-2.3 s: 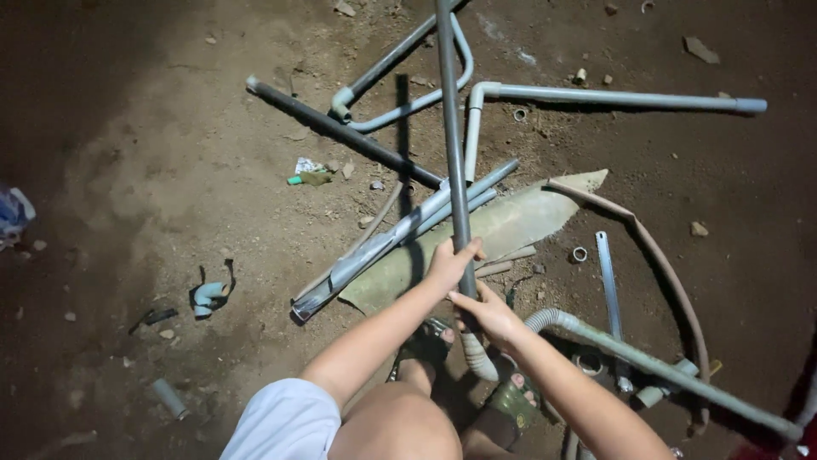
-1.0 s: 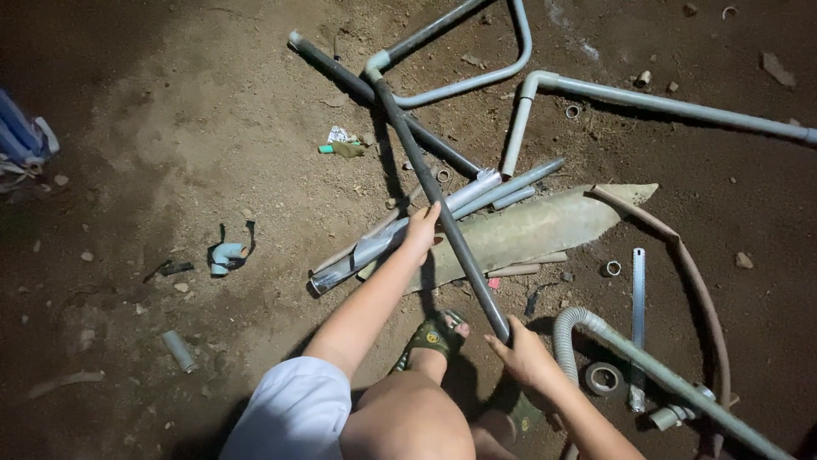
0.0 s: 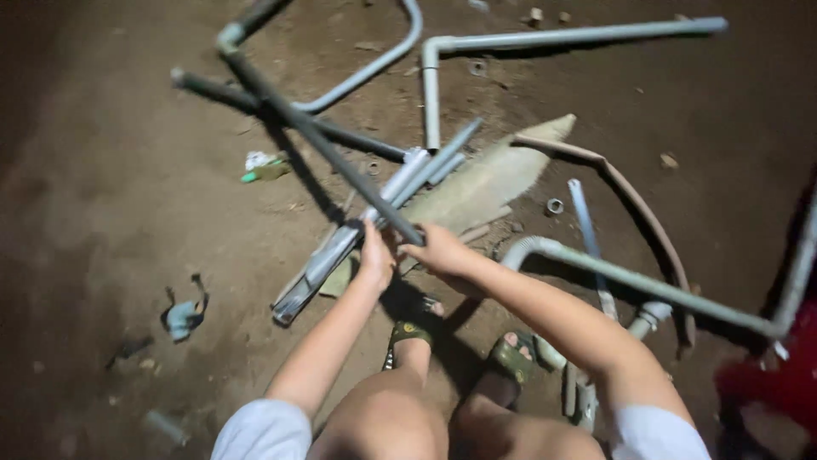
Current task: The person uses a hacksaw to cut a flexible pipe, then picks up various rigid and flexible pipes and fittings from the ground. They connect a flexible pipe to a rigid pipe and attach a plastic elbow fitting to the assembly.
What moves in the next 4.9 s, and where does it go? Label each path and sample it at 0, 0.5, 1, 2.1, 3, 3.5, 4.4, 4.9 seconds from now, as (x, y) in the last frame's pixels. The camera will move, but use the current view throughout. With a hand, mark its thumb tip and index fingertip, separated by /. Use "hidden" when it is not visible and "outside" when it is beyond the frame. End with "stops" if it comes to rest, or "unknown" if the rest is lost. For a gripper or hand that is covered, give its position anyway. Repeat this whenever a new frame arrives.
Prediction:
long dark gray straight pipe: (319, 143) (328, 150) (331, 149) (335, 134) (360, 57) (362, 80) stops
gray corrugated hose joined to bent rigid pipe: (546, 248) (535, 243) (533, 245) (519, 212) (533, 113) (548, 120) (548, 110) (548, 110)
dark pipe with gray elbow end: (258, 15) outside (280, 3) hidden hidden hidden hidden hidden
silver foil-wrapped tube: (349, 235) (349, 235) (349, 235) (349, 235) (349, 235) (349, 235) (358, 215) (349, 222)
left hand: (371, 216)/(397, 218) (394, 245)/(411, 255) (398, 249)/(402, 259) (366, 204)/(364, 211) (398, 104)/(398, 121) (429, 173)/(429, 179) (381, 219)/(375, 213) (359, 223)/(349, 212)
right hand: (395, 247)/(405, 229) (482, 230)/(491, 211) (525, 263)/(517, 230) (676, 299)/(669, 287) (671, 213)/(676, 199) (659, 197)/(687, 161) (612, 301)/(632, 299) (603, 308)/(618, 307)

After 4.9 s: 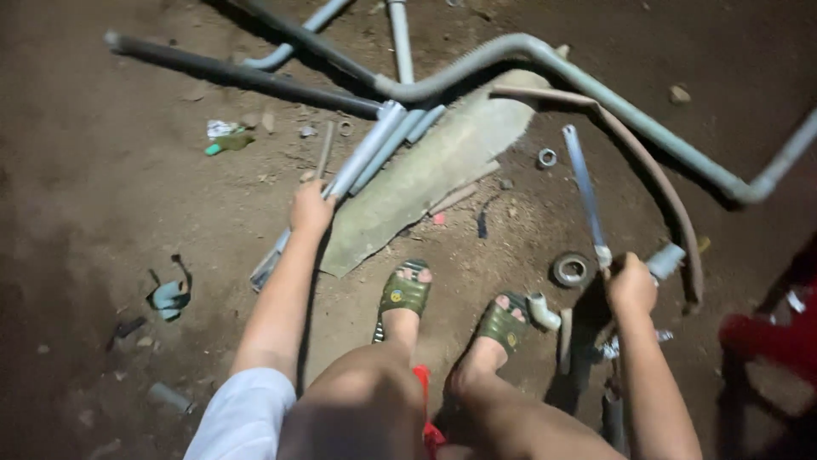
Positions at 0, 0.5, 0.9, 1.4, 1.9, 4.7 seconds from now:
silver foil-wrapped tube: (329, 194) (324, 199) (278, 204) (279, 203) (286, 202) (202, 189)
light blue plastic elbow fitting: (168, 299) (168, 299) (168, 299) (168, 299) (168, 299) (124, 236)
left hand: (337, 196)/(326, 185) (326, 191)/(322, 193) (264, 201)/(262, 201) (324, 238)/(274, 219) (277, 260)/(280, 244) (129, 238)/(106, 244)
right hand: (602, 271)/(618, 269) (603, 268)/(617, 263) (600, 265)/(613, 263) (602, 267)/(616, 264) (599, 266)/(615, 265) (608, 257)/(622, 250)

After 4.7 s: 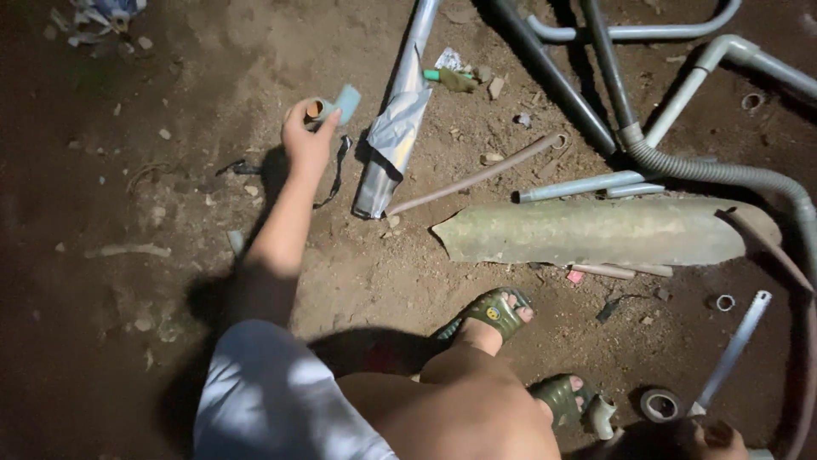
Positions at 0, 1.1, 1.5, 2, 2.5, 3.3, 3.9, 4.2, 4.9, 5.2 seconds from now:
long dark gray straight pipe: (603, 45) (603, 45) (603, 45) (584, 40) (657, 123) (569, 88) (513, 83) (597, 108) stops
gray corrugated hose joined to bent rigid pipe: (799, 204) (799, 204) (799, 204) (758, 265) outside (797, 355) (797, 344) outside outside outside
light blue plastic elbow fitting: (334, 107) (600, 257) (548, 277) (520, 266) (604, 273) hidden hidden (596, 334) (673, 405) (711, 433)
left hand: (339, 113)/(314, 102) (579, 211)/(597, 224) (540, 223)/(547, 252) (523, 225)/(523, 248) (589, 274)/(633, 215) (561, 184)/(579, 170) (523, 208)/(532, 155) (590, 297)/(616, 251) (657, 370)/(706, 298) (692, 402)/(703, 303)
right hand: (702, 423)/(719, 426) (687, 386)/(709, 376) (692, 256)/(713, 227) (646, 221)/(646, 215) (688, 343)/(705, 327) (618, 328)/(641, 308) (621, 364)/(644, 342) (617, 358)/(641, 335) (651, 365)/(654, 367) (648, 365)/(648, 370)

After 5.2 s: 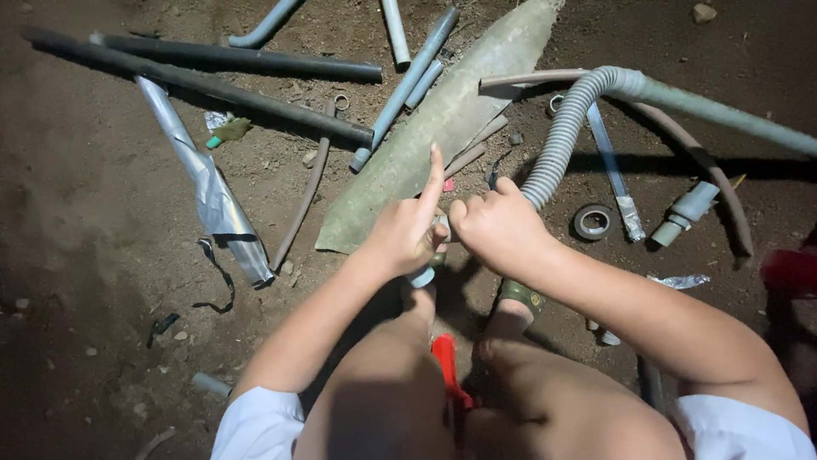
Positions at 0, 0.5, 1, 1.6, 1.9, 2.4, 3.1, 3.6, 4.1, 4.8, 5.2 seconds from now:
gray corrugated hose joined to bent rigid pipe: (631, 84) (630, 83) (622, 87) (606, 88) (617, 86) (627, 86) (579, 93) (570, 89) stops
light blue plastic elbow fitting: (424, 258) (422, 267) (417, 263) (393, 209) (390, 202) (404, 208) (399, 198) (311, 194) (328, 195) (428, 185) (499, 180)
left hand: (454, 233)/(429, 147) (465, 231)/(445, 150) (468, 213)/(456, 136) (334, 122)/(407, 124) (314, 127)/(399, 126) (326, 138)/(385, 136) (334, 133)/(382, 142) (247, 189)/(284, 182) (267, 177)/(310, 173) (394, 149)/(425, 156) (338, 144)/(342, 115)
right hand: (471, 218)/(470, 222) (467, 225)/(470, 225) (468, 229)/(472, 222) (463, 227)/(460, 194) (456, 227)/(458, 202) (457, 225)/(468, 215) (462, 220)/(458, 196) (481, 221)/(467, 199) (472, 216)/(464, 201) (433, 211)/(429, 169) (506, 196)/(487, 178)

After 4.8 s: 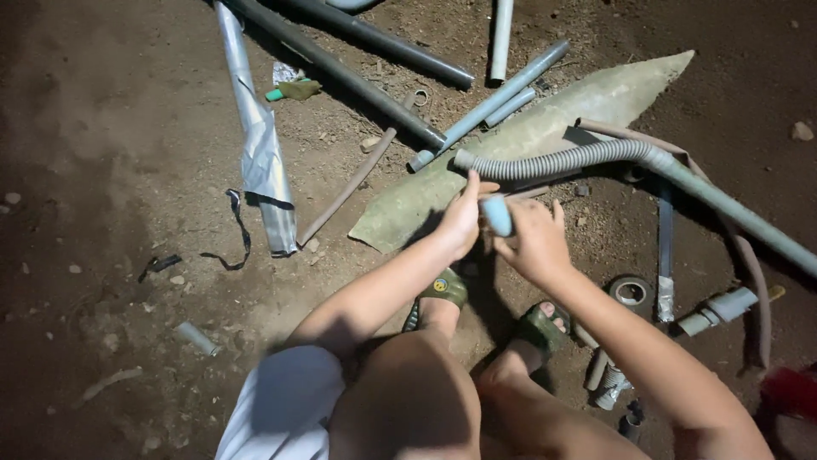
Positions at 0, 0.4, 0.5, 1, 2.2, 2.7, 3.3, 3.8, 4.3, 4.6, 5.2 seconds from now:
long dark gray straight pipe: (340, 72) (340, 72) (327, 51) (521, 150) (526, 230) (159, 9) (303, 211) (336, 221) (337, 219) (340, 212) (303, 197)
light blue plastic elbow fitting: (495, 215) (570, 234) (571, 246) (567, 252) (575, 298) (586, 273) (607, 270) (698, 266) (706, 267) (697, 257) (678, 246)
left hand: (474, 169)/(498, 183) (410, 141)/(424, 114) (412, 139)/(419, 121) (487, 210)/(501, 190) (489, 256)/(514, 230) outside (9, 219)/(62, 203) (63, 221)/(110, 200) (64, 218)/(111, 201) (70, 209)/(118, 196) (86, 190)/(134, 184)
right hand: (493, 242)/(503, 199) (576, 252)/(557, 226) (593, 251)/(552, 239) (542, 265)/(560, 243) (554, 315)/(573, 292) (570, 297)/(584, 261) (582, 282)/(592, 248) (724, 263)/(676, 224) (728, 261)/(683, 222) (719, 238)/(679, 214) (710, 225)/(674, 219)

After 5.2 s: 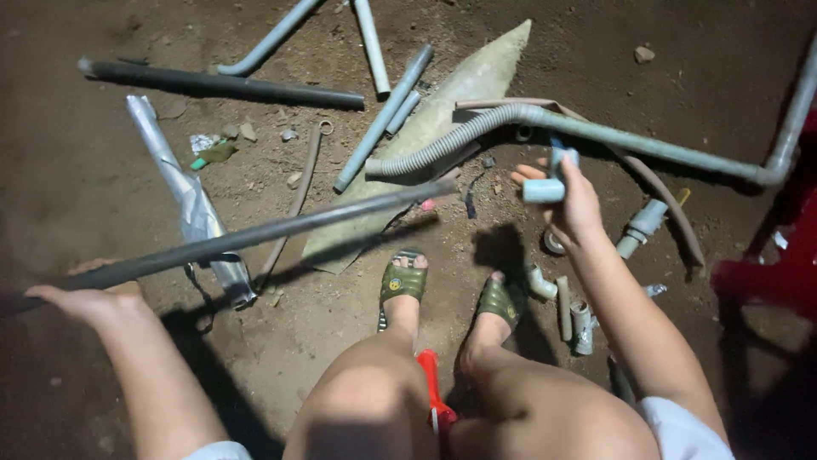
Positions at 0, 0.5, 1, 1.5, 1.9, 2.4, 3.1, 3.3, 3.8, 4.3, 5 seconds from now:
long dark gray straight pipe: (230, 243) (193, 137) (231, 135) (291, 144) stops
gray corrugated hose joined to bent rigid pipe: (531, 115) (531, 115) (531, 115) (531, 115) (531, 115) (532, 117) (547, 116) (551, 116) (557, 132) (538, 130) (527, 122)
light blue plastic elbow fitting: (551, 181) (540, 199) (486, 215) (397, 239) (297, 211) (311, 199) (338, 197) (344, 201) (351, 207) (348, 210) (288, 204)
left hand: (25, 293)/(72, 276) (128, 282)/(153, 257) (239, 213)/(248, 218) (409, 264)/(397, 238) (318, 222)/(299, 215) (293, 204)/(321, 207) (317, 201)/(340, 220) (323, 201)/(343, 210) (335, 215)/(343, 185) (350, 213)/(349, 192) (293, 207)/(275, 199)
right hand: (565, 155)/(541, 161) (552, 173)/(533, 181) (489, 196)/(489, 203) (421, 226)/(411, 231) (449, 224)/(444, 225) (421, 179)/(407, 157) (416, 202)/(413, 170) (419, 203)/(412, 174) (425, 226)/(416, 193) (413, 214)/(404, 185) (422, 207)/(401, 175)

